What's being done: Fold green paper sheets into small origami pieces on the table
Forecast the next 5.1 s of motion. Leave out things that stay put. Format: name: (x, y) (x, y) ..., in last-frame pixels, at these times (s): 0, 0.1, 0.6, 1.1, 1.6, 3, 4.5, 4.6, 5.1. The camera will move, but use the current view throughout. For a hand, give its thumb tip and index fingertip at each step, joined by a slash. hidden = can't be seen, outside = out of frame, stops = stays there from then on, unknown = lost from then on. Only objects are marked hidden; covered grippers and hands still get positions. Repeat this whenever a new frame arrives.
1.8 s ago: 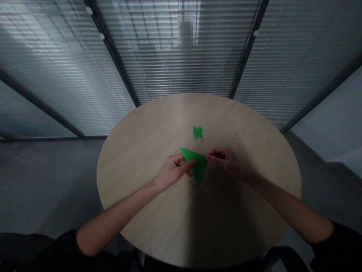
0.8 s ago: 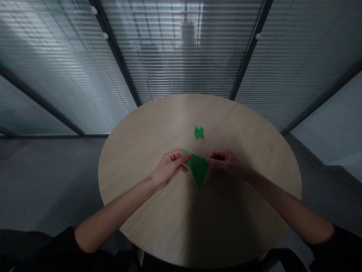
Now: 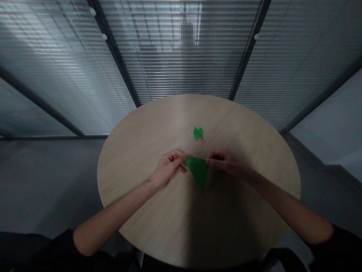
green folded paper sheet: (199, 168) (198, 168) (198, 167) (197, 158) (197, 160) (200, 166) stops
left hand: (191, 155)/(188, 162) (190, 154)/(186, 161) (181, 147)/(178, 154) (201, 165)/(200, 168) (200, 163)/(198, 169) (199, 180)/(203, 173) (196, 197)/(199, 179) (196, 197)/(199, 179) (196, 194)/(198, 175)

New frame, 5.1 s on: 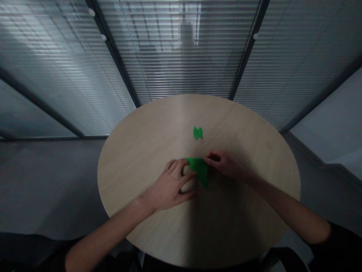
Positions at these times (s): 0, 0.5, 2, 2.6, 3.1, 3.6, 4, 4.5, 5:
green folded paper sheet: (199, 168) (202, 159) (199, 154) (201, 150) (200, 154) (202, 151) (204, 153) (202, 154) (203, 168)
left hand: (196, 193)/(198, 175) (211, 176)/(200, 165) (199, 168)/(198, 163) (193, 147)/(189, 148) (187, 147)/(189, 147) (194, 148)/(190, 149) (197, 153)/(198, 156) (192, 149)/(192, 149) (201, 164)/(200, 144)
right hand: (204, 159)/(207, 164) (204, 160)/(206, 164) (200, 167)/(201, 157) (213, 147)/(213, 146) (218, 149)/(213, 148) (211, 152)/(208, 146) (210, 150)/(209, 150) (217, 150)/(211, 151) (203, 164)/(200, 162)

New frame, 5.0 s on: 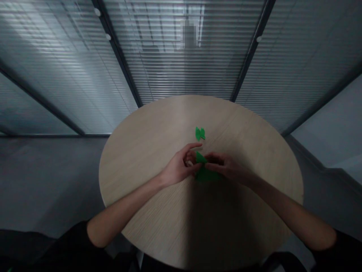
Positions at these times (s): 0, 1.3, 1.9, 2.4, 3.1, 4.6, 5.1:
left hand: (203, 165)/(202, 145) (206, 159)/(201, 164) (206, 159)/(202, 164) (206, 159)/(202, 165) (205, 159)/(203, 165) (206, 163)/(211, 158) (205, 164)/(209, 159)
right hand: (205, 165)/(201, 163) (205, 161)/(206, 163) (206, 160)/(206, 164) stops

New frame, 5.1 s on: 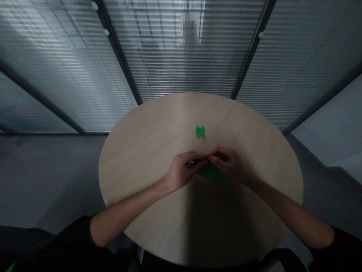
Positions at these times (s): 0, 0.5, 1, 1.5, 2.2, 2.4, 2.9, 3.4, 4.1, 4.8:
green folded paper sheet: (209, 170) (207, 169) (202, 165) stops
left hand: (205, 162)/(209, 157) (204, 171)/(207, 165) (210, 193)/(211, 179) (209, 198)/(208, 177) (208, 197)/(205, 180) (209, 200)/(205, 180) (204, 195)/(201, 175) (213, 192)/(203, 173) (218, 204)/(212, 179) (220, 209)/(213, 178)

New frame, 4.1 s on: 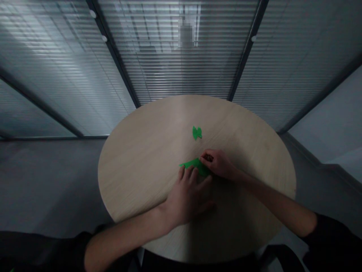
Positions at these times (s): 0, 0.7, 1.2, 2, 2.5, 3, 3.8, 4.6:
left hand: (215, 202)/(209, 178) (217, 207)/(210, 178) (208, 196)/(206, 174) (209, 195)/(202, 180) (208, 197)/(201, 178) (199, 196)/(198, 175) (216, 195)/(206, 179) (216, 200)/(208, 180)

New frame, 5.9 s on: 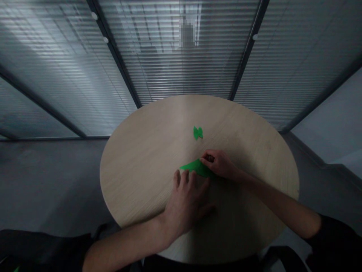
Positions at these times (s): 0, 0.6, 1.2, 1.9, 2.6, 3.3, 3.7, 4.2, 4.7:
green folded paper sheet: (199, 168) (199, 168) (199, 165) (202, 162) (201, 156) (199, 156) (199, 157) (200, 157) (198, 155)
left hand: (213, 205)/(208, 181) (201, 195)/(197, 174) (195, 169)/(189, 158) (199, 166)/(202, 154) (193, 165)/(196, 157) (192, 161)/(196, 159) (191, 162)/(195, 160) (193, 162)/(195, 158) (196, 164)/(194, 156)
right hand: (201, 159)/(203, 162) (201, 159)/(203, 163) (201, 156)/(203, 159) (203, 154)/(205, 157) (208, 146)/(213, 148) (212, 161)/(203, 155) (209, 163)/(205, 159) (205, 162)/(205, 155) (202, 160)/(202, 159)

